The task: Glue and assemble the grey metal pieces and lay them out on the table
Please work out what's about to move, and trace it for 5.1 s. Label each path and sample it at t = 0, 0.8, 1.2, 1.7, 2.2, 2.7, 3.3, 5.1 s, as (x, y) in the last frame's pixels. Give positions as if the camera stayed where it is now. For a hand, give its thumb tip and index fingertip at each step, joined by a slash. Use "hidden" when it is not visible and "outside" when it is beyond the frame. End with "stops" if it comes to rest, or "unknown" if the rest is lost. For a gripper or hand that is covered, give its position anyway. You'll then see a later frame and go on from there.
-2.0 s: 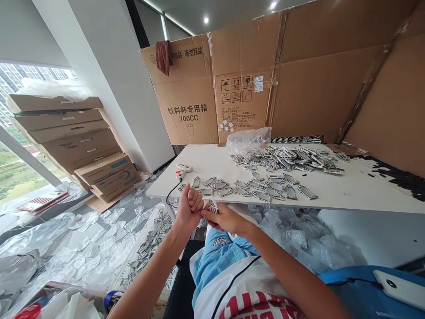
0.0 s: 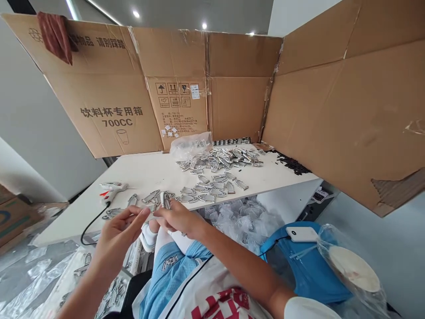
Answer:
grey pointed metal piece: (165, 201) (159, 211) (153, 219) (153, 217) (153, 215) (155, 213) (152, 218) hidden
left hand: (151, 211)/(144, 218) (143, 212)/(144, 220) (156, 221)/(151, 222) (151, 217)/(147, 224) (155, 218)/(152, 223) (153, 218)/(154, 218) (153, 220)/(143, 227) unknown
right hand: (149, 214)/(163, 215) (142, 227)/(152, 221) (142, 237)/(148, 232) (142, 236)/(149, 229) (143, 235)/(146, 228) (143, 232)/(147, 225) (143, 232)/(145, 227) (139, 257)/(145, 250)

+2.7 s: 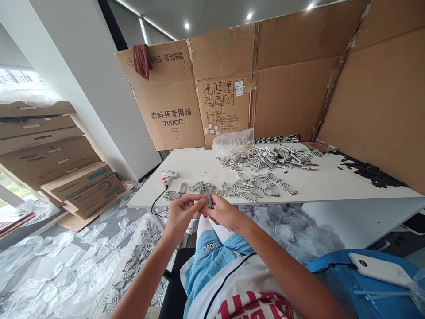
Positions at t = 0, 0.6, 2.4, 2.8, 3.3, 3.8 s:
left hand: (206, 199)/(205, 199) (205, 201)/(197, 205) unknown
right hand: (198, 209)/(200, 204) (197, 209)/(198, 206) (195, 227)/(200, 223) (195, 222)/(197, 221) (202, 208)/(202, 213) (207, 202)/(210, 205)

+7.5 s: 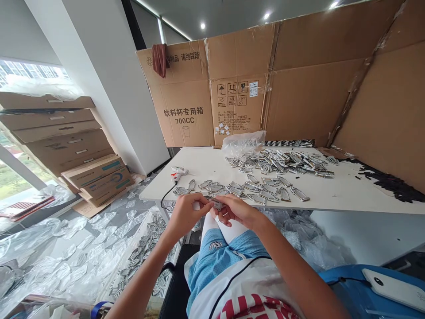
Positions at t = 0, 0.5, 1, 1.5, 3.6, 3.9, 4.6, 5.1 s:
grey pointed metal piece: (216, 203) (216, 205) (204, 202) (219, 194) hidden hidden hidden hidden
grey pointed metal piece: hidden hidden hidden hidden hidden (239, 175) (206, 202) (216, 196)
left hand: (212, 203)/(208, 210) (214, 203)/(205, 211) (214, 202)/(201, 208) (212, 194)/(203, 206) (204, 196)/(203, 192) (203, 191)/(201, 191) (192, 187)/(187, 188) (196, 185)/(192, 194)
right hand: (213, 196)/(215, 209) (212, 196)/(215, 211) (212, 199)/(214, 207) (225, 198)/(224, 197) unknown

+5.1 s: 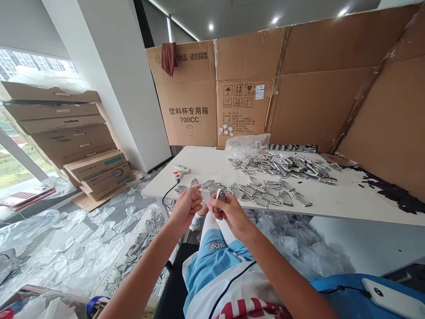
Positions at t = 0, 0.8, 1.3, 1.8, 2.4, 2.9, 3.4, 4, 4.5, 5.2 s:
grey pointed metal piece: (220, 196) (220, 198) (219, 200) (216, 199) (211, 197) (242, 178) (270, 188) hidden hidden hidden
grey pointed metal piece: hidden hidden hidden hidden hidden hidden hidden hidden (248, 163) (218, 188)
left hand: (200, 184)/(196, 192) (218, 197)/(217, 201) (220, 202)/(219, 206) (219, 203)/(207, 207) (216, 195)/(208, 201) (212, 188)/(206, 204) (206, 183)/(197, 202) (201, 195)/(198, 194) (207, 188)/(206, 194) (214, 191)/(209, 202)
right hand: (208, 200)/(215, 203) (230, 180)/(215, 190) (229, 181)/(215, 191) (226, 184)/(212, 195) (216, 207)/(214, 199) (244, 184)/(247, 186) (267, 188)/(270, 190) (247, 171)/(248, 170) (247, 166)/(248, 165) (219, 192)/(224, 186)

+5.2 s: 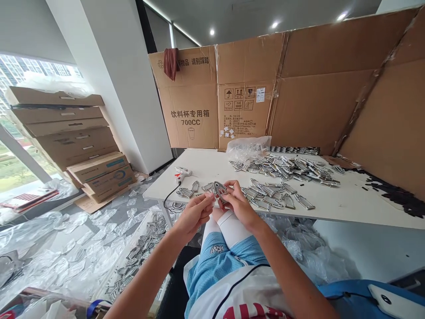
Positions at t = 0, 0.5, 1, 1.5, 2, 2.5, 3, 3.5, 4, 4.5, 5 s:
grey pointed metal piece: (220, 191) (218, 194) (217, 196) (219, 198) (221, 202) (219, 198) (219, 198) (216, 200) (218, 199) (219, 198) (221, 197)
left hand: (216, 194)/(211, 205) (219, 196)/(216, 205) (220, 195)/(220, 211) (220, 196)/(220, 202) (220, 199)/(222, 204) (217, 200)/(214, 208) (218, 200)/(211, 211) (212, 189)/(206, 204) stops
right hand: (221, 195)/(226, 189) (221, 192)/(222, 191) (228, 188)/(220, 193) (228, 187)/(220, 194) (229, 184)/(221, 195) (229, 185)/(221, 193) (224, 189)/(222, 195) (217, 197)/(221, 193) (219, 196)/(221, 192) (216, 205)/(218, 192) (216, 199)/(218, 191)

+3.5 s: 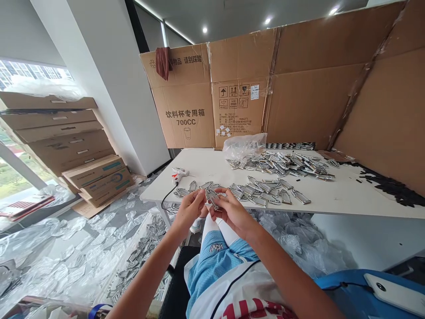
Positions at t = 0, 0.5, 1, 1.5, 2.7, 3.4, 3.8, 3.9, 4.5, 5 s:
grey pointed metal piece: hidden hidden hidden hidden hidden hidden hidden (259, 161) (239, 177) (218, 194)
left hand: (208, 189)/(203, 204) (211, 191)/(205, 204) (211, 195)/(202, 207) (211, 194)/(203, 207) (199, 190)/(196, 200) (208, 190)/(214, 202) (212, 196)/(215, 201) (212, 198)/(213, 202) (213, 199)/(212, 202) (214, 198)/(209, 200)
right hand: (213, 197)/(217, 192) (215, 195)/(217, 191) (212, 205)/(214, 191) (212, 199)/(214, 191) (269, 169)/(271, 168) (262, 169)/(259, 164) (262, 167)/(258, 164) (261, 165)/(258, 164) (236, 180)/(240, 178) (218, 199)/(219, 188)

